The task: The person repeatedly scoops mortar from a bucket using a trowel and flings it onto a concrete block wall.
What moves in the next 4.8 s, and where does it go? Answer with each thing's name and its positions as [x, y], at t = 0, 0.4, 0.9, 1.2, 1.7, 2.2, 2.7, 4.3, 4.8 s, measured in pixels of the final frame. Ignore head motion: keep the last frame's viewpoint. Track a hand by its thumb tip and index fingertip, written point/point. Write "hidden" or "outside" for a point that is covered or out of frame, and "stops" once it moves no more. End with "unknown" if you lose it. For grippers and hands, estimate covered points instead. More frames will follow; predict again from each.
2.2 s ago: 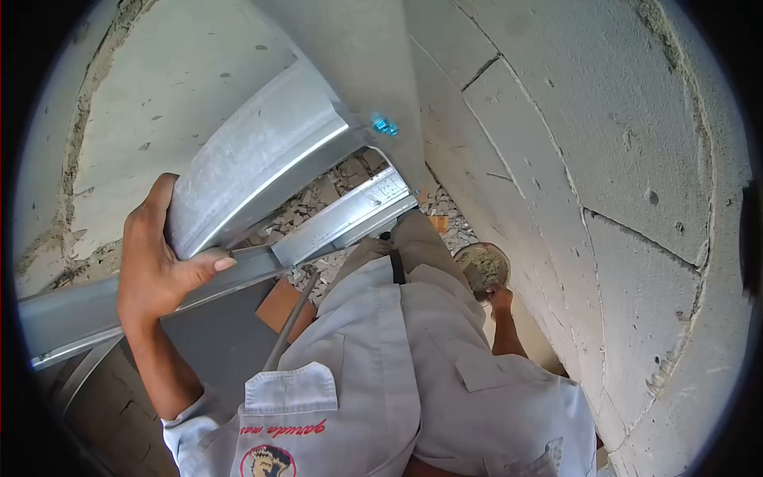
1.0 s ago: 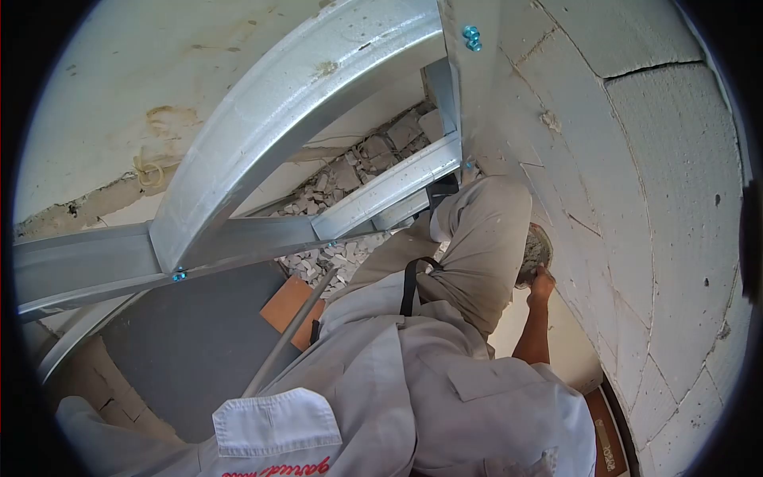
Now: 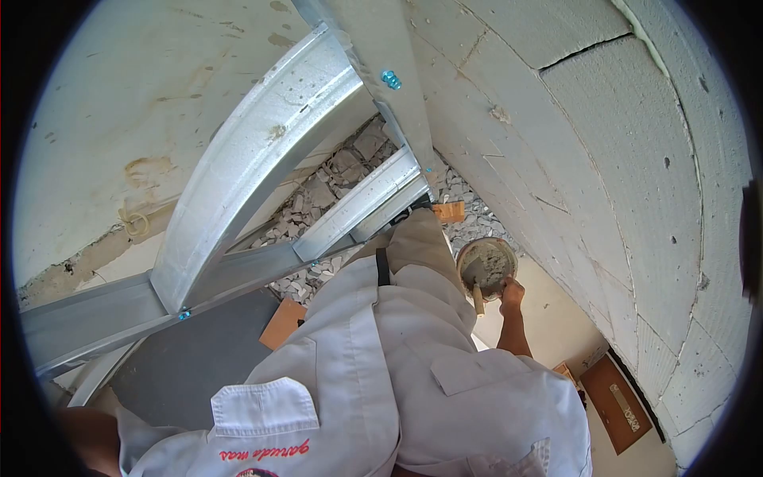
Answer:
mortar-filled bucket: [486, 266] [492, 253] [499, 248] [494, 245] [484, 248] [474, 289] [466, 290] hidden [443, 260]
trowel with wooden handle: [478, 295] [484, 281] hidden hidden hidden [462, 300] [455, 301] hidden hidden
right hand: [507, 274]/[503, 282] [512, 267]/[508, 274] [515, 257]/[511, 264] [511, 254]/[507, 260] [485, 258]/[481, 263] [482, 298]/[478, 301] [479, 301]/[475, 304] unknown

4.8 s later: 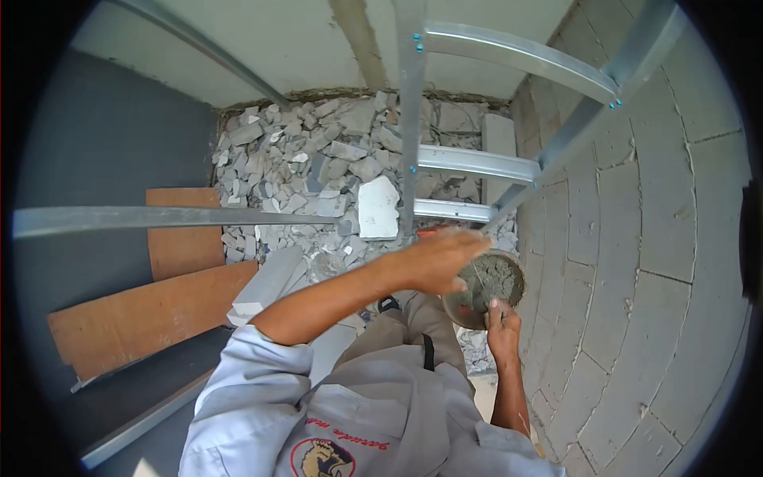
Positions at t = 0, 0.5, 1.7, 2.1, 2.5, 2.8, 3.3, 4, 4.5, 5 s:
mortar-filled bucket: [486, 286] [363, 305] [296, 342] [306, 332] [325, 320] [334, 319] [347, 310] [363, 300] [380, 324] [379, 347]
trowel with wooden handle: hidden hidden [294, 313] [303, 306] [320, 301] [329, 306] [337, 298] [364, 278] [401, 304] [403, 359]
empty orange bucket: [427, 234] [427, 234] [427, 234] [427, 234] [427, 234] [429, 238] [455, 254] [484, 375] [481, 357] [481, 357]
left hand: [463, 278]/[493, 235] [401, 332]/[391, 290] [295, 339]/[296, 339] [302, 339]/[300, 346] [318, 340]/[315, 347] [327, 345]/[324, 350] [331, 335]/[328, 339] [341, 316]/[336, 321] [368, 335]/[364, 336] [367, 361]/[360, 353]
right hand: [493, 302]/[491, 309] [407, 315]/[412, 288] [498, 368]/[497, 362] [495, 321]/[497, 319] [453, 265]/[456, 261] [433, 242]/[433, 229] [457, 270]/[460, 266] [478, 388]/[486, 383] [440, 338]/[457, 320] [418, 354]/[429, 339]

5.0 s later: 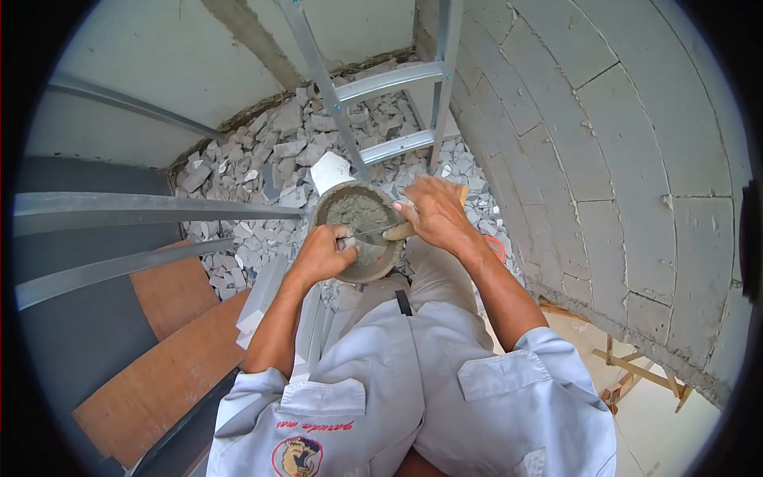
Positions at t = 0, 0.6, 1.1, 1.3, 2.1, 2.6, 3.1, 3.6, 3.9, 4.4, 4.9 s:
mortar-filled bucket: [359, 231] [341, 238] [310, 240] [306, 240] [337, 268] [391, 244] [399, 243] [374, 258] [387, 247] [361, 244] [333, 270]
trowel with wooden handle: [389, 235] [366, 248] [387, 229] [426, 202] [354, 144] [358, 161] [344, 165] [413, 239] [407, 254] [391, 242] [603, 104]
left hand: [354, 250]/[345, 250] [338, 238]/[330, 245] [284, 221]/[295, 236] [288, 221]/[300, 232] [284, 263]/[307, 266] [369, 279]/[346, 247] [364, 248]/[359, 240] [349, 266]/[333, 255] [359, 257]/[341, 241] [333, 267]/[327, 255] [309, 281]/[296, 271]
right hand: [397, 214]/[402, 199] [383, 250]/[380, 229] [447, 266]/[443, 246] [413, 278]/[417, 268] [318, 265]/[328, 254] [339, 272]/[343, 256] [342, 261]/[346, 244] [456, 258]/[455, 248] [441, 268]/[440, 259] [436, 263]/[442, 252] [614, 149]/[621, 152]

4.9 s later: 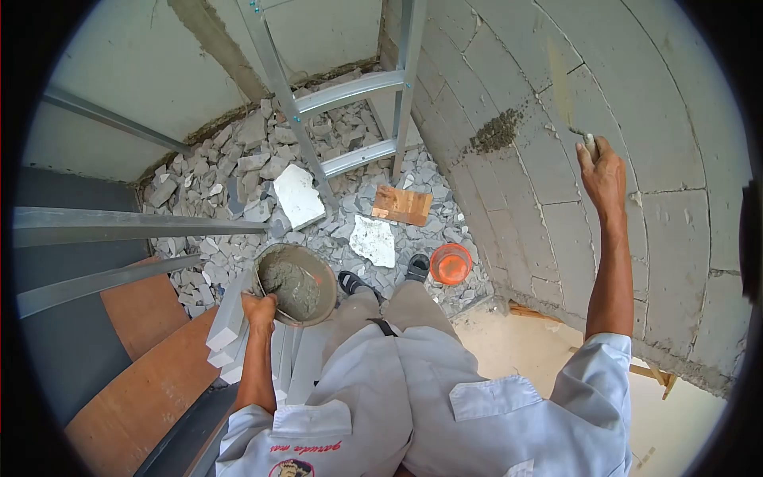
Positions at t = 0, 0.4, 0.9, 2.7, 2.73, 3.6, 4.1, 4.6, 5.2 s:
mortar-filled bucket: [296, 285] [325, 259] [333, 245] [328, 246] [327, 246] [404, 194] [303, 243] [313, 240] [368, 212]
trowel with wooden handle: [565, 105] [374, 229] [352, 237] [524, 169] [548, 150] [431, 204] [393, 217] [404, 204] [386, 205]
left hand: [272, 297]/[258, 287] [299, 268]/[281, 253] [300, 262]/[293, 250] [304, 258]/[297, 244] [303, 258]/[296, 244] [370, 202]/[356, 185] [285, 256]/[273, 245] [286, 248]/[276, 233] [335, 219]/[327, 202]
right hand: [577, 149]/[584, 153] [409, 246]/[409, 236] [395, 256]/[398, 245] [522, 199]/[525, 195] [544, 186]/[546, 184] [459, 225]/[462, 217] [422, 225]/[427, 224] [453, 218]/[453, 208] [420, 227]/[423, 219]

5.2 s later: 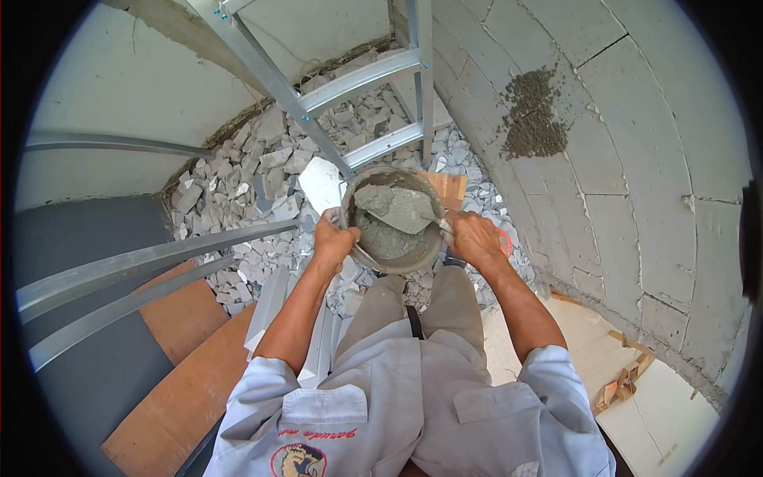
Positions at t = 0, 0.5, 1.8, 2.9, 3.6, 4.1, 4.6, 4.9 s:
mortar-filled bucket: [392, 221] [318, 263] [338, 245] [390, 225] [316, 264] [361, 241] [374, 218] [325, 242]
trowel with wooden handle: [411, 211] [498, 137] [403, 222] [412, 235] [649, 98] [403, 215] [414, 223] [418, 216]
left hand: [356, 233]/[347, 213] [299, 279]/[284, 270] [316, 264]/[308, 254] [351, 231]/[342, 209] [293, 266]/[281, 253] [330, 235]/[325, 210] [328, 225]/[322, 207] [297, 257]/[286, 242]
right hand: [451, 235]/[455, 224] [496, 168]/[504, 170] [437, 232]/[443, 230] [444, 261]/[449, 250] [638, 148]/[641, 162] [439, 239]/[440, 233] [457, 253]/[464, 241] [473, 239]/[476, 222]

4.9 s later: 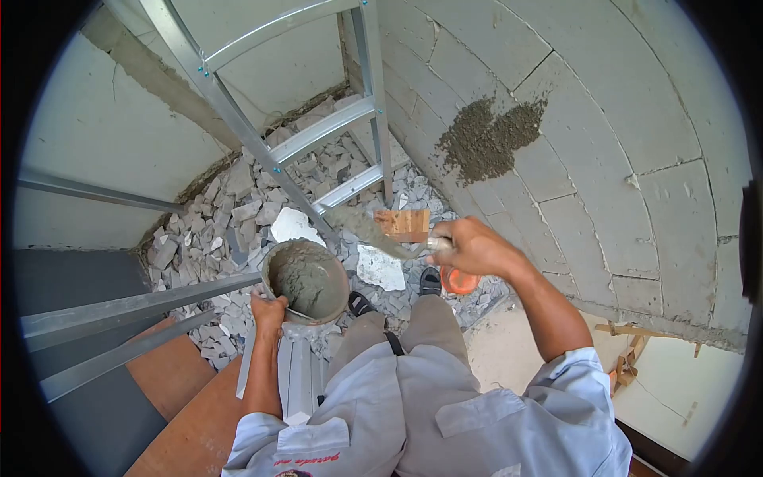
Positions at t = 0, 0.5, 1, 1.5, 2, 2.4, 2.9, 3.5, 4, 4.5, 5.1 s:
mortar-filled bucket: [306, 281] [301, 295] [363, 255] [315, 289] [301, 320] [319, 306] [319, 310] [338, 294] [371, 266] [312, 286] [305, 316]
trowel with wooden handle: [387, 242] [445, 152] [381, 266] [397, 229] [488, 126] [536, 118] [398, 207] [388, 260] [392, 278] [344, 281] [474, 83]
left hand: [282, 297]/[270, 285] [273, 301]/[265, 288] [324, 260]/[318, 237] [291, 307]/[279, 293] [276, 339]/[265, 330] [291, 327]/[280, 316] [292, 329]/[279, 320] [311, 297]/[304, 288] [338, 267]/[333, 256] [285, 305]/[281, 298] [281, 327]/[277, 329]
right hand: [436, 254]/[436, 240] [509, 200]/[509, 186] [422, 285]/[421, 276] [434, 235]/[434, 223] [512, 151]/[519, 145] [549, 156]/[558, 153] [448, 212]/[450, 201] [436, 259]/[433, 254] [429, 288]/[431, 279] [384, 291]/[391, 283] [495, 118]/[503, 117]

